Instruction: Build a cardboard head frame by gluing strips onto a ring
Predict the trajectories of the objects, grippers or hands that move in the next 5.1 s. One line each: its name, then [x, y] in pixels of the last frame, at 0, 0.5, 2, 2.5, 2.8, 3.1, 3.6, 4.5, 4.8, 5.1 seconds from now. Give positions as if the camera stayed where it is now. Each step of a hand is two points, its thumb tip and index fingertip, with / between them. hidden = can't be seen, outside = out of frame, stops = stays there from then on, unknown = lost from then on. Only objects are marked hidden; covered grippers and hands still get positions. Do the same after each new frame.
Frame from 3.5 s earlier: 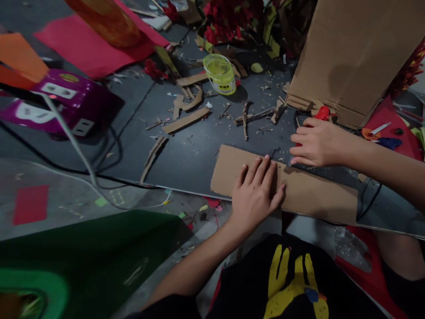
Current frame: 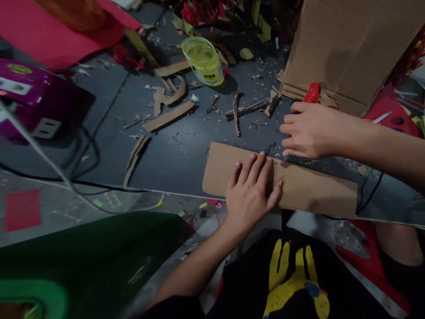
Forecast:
red utility knife: [305, 113] [300, 112] [314, 113] [314, 122] [314, 131] [318, 116] [313, 116] [301, 116] [303, 114] [305, 113]
right hand: [281, 154]/[289, 145] [279, 156]/[290, 151] [288, 153]/[297, 144] [285, 159]/[291, 153] [288, 164]/[288, 154] [292, 152]/[301, 145] [288, 155]/[296, 147] [279, 159]/[291, 150] stops

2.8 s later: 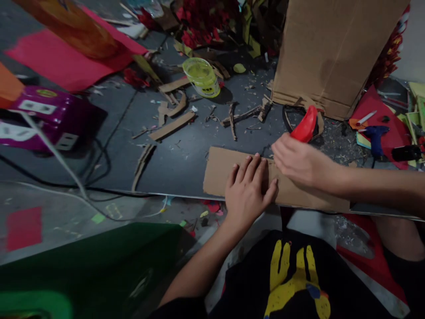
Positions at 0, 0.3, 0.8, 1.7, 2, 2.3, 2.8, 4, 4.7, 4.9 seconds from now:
red utility knife: [301, 131] [304, 118] [299, 118] [289, 119] [290, 116] [291, 115] [291, 117] [300, 90] [355, 157] [357, 161]
left hand: [273, 180]/[267, 159] [274, 179]/[267, 159] [274, 180]/[267, 159] [274, 181]/[267, 159] [274, 181]/[266, 160] [274, 180]/[266, 160] [274, 181]/[265, 160] [273, 181]/[266, 160] [284, 180]/[284, 163] [310, 187]/[301, 165]
right hand: [280, 163]/[280, 154] [284, 152]/[292, 145] [279, 154]/[288, 148] [272, 158]/[283, 150] [273, 157]/[284, 147] [274, 158]/[285, 147] [275, 161]/[285, 149] [275, 124]/[295, 125] [339, 153]/[335, 146] [333, 157]/[331, 149]

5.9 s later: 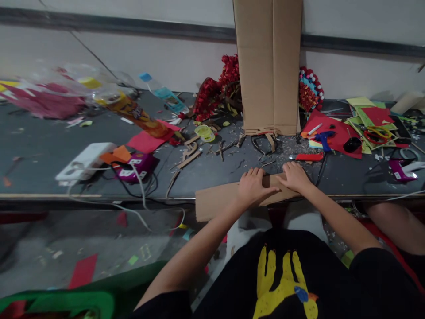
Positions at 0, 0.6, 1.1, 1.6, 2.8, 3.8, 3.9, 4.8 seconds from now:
long brown cardboard strip: [251, 195] [247, 176] [244, 187] [245, 187] [251, 183] [247, 171] [244, 170] [239, 168]
red utility knife: [307, 158] [307, 158] [307, 158] [307, 158] [307, 158] [307, 158] [308, 157] [288, 174]
left hand: [279, 188]/[264, 177] [277, 175]/[261, 170] [276, 182]/[263, 180] [276, 185]/[263, 184] [238, 193]/[241, 192] [239, 176]/[248, 169] [238, 174]/[245, 169] [254, 161]/[253, 158]
right hand: [277, 177]/[284, 171] [278, 170]/[289, 166] [278, 182]/[290, 177] [282, 188]/[290, 182] [248, 191]/[248, 193] [276, 172]/[278, 169] [291, 165]/[293, 162] unknown

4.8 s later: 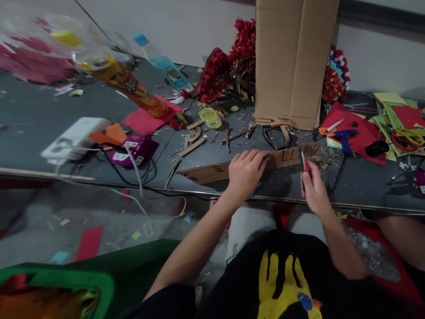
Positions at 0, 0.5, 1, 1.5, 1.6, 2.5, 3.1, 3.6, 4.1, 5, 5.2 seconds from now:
long brown cardboard strip: [250, 165] [251, 174] [250, 172] [249, 171] [249, 171] [247, 168] [249, 168] [252, 167] [253, 156] [267, 169] [266, 168]
red utility knife: [303, 177] [289, 187] [289, 192] [289, 196] [289, 196] [285, 185] [285, 190] [284, 191] [337, 171] [333, 163] [333, 163]
left hand: [267, 158]/[266, 155] [269, 179]/[273, 176] [268, 177]/[272, 174] [269, 173]/[273, 171] [269, 173]/[273, 171] [267, 171]/[273, 170] [267, 172]/[273, 171] [269, 172]/[274, 172] [266, 153]/[269, 152] [272, 159]/[277, 157] [260, 161]/[260, 153]

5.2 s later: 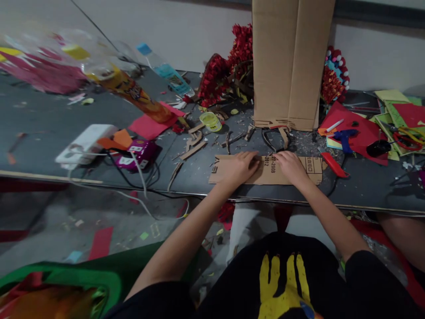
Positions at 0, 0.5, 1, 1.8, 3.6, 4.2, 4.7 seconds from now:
long brown cardboard strip: [266, 170] [267, 171] [267, 170] [272, 168] [289, 175] [282, 173] [286, 153]
red utility knife: [333, 164] [333, 164] [333, 164] [335, 162] [389, 164] [331, 188] [407, 197]
left hand: [259, 163]/[260, 154] [254, 167]/[253, 167] [251, 167]/[250, 159] [255, 159]/[258, 157] [288, 170]/[289, 166] [277, 186]/[283, 188] [268, 155]/[272, 151]
right hand: [277, 161]/[272, 156] [273, 167]/[273, 167] [272, 168]/[268, 166] [330, 162]/[332, 154] [374, 168]/[378, 161] [320, 196]/[322, 183] [412, 195]/[405, 185]

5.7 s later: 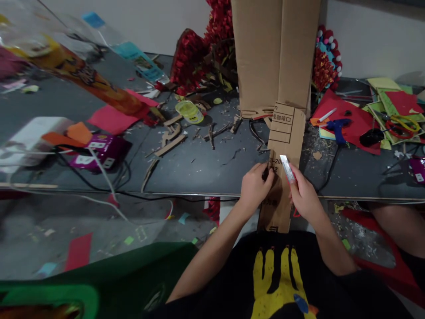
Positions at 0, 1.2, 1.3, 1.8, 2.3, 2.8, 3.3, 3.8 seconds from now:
long brown cardboard strip: [282, 168] [273, 175] [270, 175] [268, 176] [267, 177] [268, 175] stops
red utility knife: [290, 175] [298, 172] [286, 168] [268, 159] [270, 160] [281, 164] [301, 169] [308, 176]
left hand: [270, 169]/[272, 169] [247, 152]/[252, 149] [245, 151]/[252, 150] [241, 151]/[252, 149] stops
right hand: [291, 181]/[286, 162] [297, 175]/[286, 159] [290, 174]/[275, 159] [273, 165]/[259, 156] [277, 165]/[262, 158] [290, 170]/[271, 160] [314, 181]/[289, 167] [316, 182]/[296, 171]

